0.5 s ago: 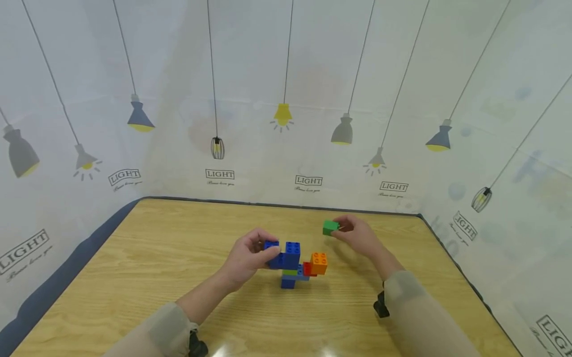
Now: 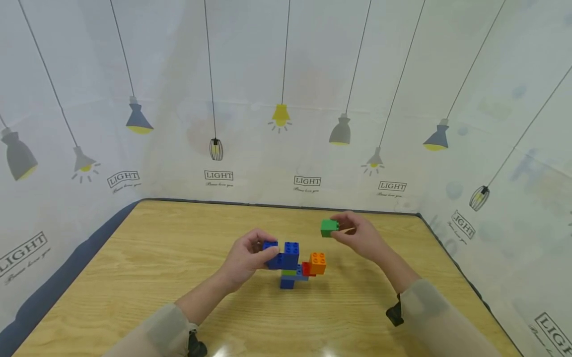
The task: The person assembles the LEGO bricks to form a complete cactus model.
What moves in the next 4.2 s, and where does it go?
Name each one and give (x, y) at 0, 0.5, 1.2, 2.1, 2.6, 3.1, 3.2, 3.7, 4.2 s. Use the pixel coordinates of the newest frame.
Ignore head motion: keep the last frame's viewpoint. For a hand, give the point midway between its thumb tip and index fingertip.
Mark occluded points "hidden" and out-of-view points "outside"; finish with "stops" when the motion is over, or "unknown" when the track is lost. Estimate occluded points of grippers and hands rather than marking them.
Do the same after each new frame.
green square LEGO brick: (329, 228) (328, 233) (315, 235) (291, 242) stops
right hand: (329, 225) (325, 227) (310, 229) (289, 232) stops

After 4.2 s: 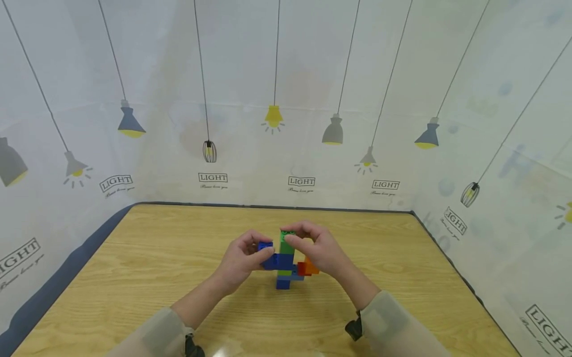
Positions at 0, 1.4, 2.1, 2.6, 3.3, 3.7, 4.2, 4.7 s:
green square LEGO brick: (287, 242) (287, 242) (288, 236) (287, 225) (287, 221) (288, 221) (288, 222) (288, 227)
multicolored LEGO cactus model: (285, 265) (285, 264) (285, 262) (285, 257) (286, 254) stops
right hand: (285, 232) (312, 241) (311, 254) (309, 252) stops

